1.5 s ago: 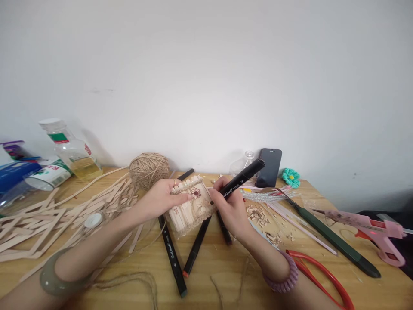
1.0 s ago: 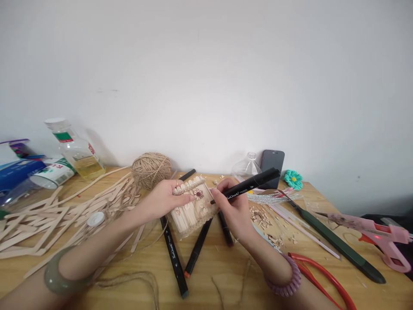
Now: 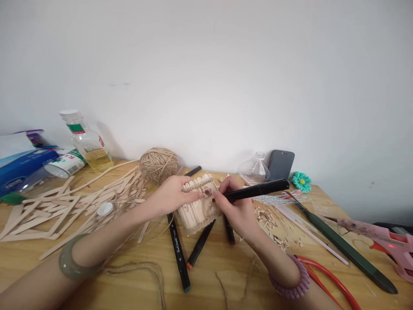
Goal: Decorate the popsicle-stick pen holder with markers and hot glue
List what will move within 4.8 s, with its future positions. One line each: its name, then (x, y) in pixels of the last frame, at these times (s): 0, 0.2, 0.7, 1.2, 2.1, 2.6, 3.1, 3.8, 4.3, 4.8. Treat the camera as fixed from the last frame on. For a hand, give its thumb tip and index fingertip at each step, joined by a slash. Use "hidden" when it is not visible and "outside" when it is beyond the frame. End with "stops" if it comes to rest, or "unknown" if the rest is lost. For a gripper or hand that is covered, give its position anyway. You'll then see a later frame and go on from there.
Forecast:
black marker: (252, 191) (251, 189) (250, 189) (249, 194) (256, 201) (255, 200) (257, 202) (255, 199) stops

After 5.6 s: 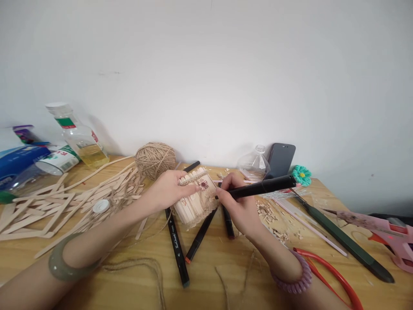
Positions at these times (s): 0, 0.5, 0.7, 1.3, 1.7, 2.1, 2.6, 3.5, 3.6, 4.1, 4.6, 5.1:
black marker: (256, 189) (265, 191) (262, 204) (262, 203) (260, 202) (258, 202) (259, 202) (264, 195) (265, 198) (259, 196) stops
right hand: (218, 190)/(227, 197) (220, 188)/(232, 191) (216, 199)/(228, 202) (216, 195)/(228, 202) (214, 195)/(226, 203) (213, 195)/(225, 202) (214, 194)/(226, 201) (217, 185)/(229, 195) (216, 187)/(228, 189) (215, 189)/(226, 196) (216, 186)/(227, 194) (216, 188)/(226, 189)

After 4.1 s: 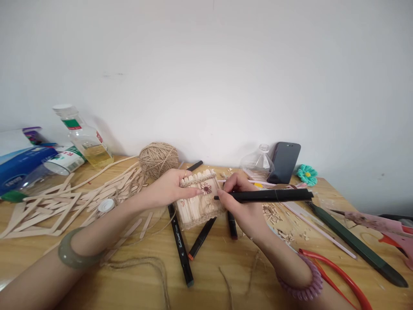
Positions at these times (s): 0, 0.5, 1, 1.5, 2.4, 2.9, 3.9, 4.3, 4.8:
black marker: (264, 196) (265, 197) (266, 194) (268, 197) (266, 210) (271, 197) (267, 209) (265, 204) (265, 193)

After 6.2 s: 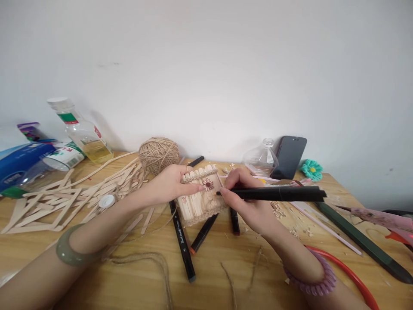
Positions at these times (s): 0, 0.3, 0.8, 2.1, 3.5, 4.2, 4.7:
black marker: (271, 194) (275, 191) (274, 192) (278, 200) (279, 194) (277, 196) (272, 199)
right hand: (221, 188)/(231, 195) (225, 186)/(234, 194) (224, 187)/(234, 195) (224, 190)/(236, 198) (226, 189)/(237, 198) (225, 191)/(235, 200) (221, 196)/(232, 203)

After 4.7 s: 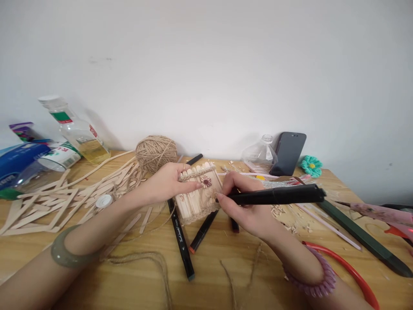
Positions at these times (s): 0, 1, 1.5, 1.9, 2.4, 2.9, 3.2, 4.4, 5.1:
black marker: (270, 196) (270, 195) (269, 195) (268, 196) (270, 198) (267, 199) (266, 199) (280, 190) (284, 181)
right hand: (219, 194)/(230, 201) (219, 193)/(231, 201) (219, 194)/(231, 202) (219, 194)/(231, 203) (218, 192)/(229, 200) (216, 194)/(226, 202) (215, 195)/(225, 202) (222, 189)/(234, 198) (226, 177)/(238, 182)

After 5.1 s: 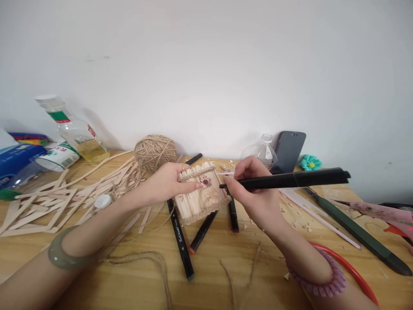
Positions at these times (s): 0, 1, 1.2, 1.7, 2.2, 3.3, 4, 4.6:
black marker: (284, 181) (261, 195) (262, 198) (263, 199) (263, 201) (266, 197) (273, 191) (271, 191)
right hand: (226, 177)/(237, 182) (211, 188)/(225, 197) (214, 191)/(227, 199) (214, 191)/(227, 200) (213, 189)/(225, 199) (214, 189)/(226, 197) (219, 184)/(231, 193) (219, 184)/(231, 191)

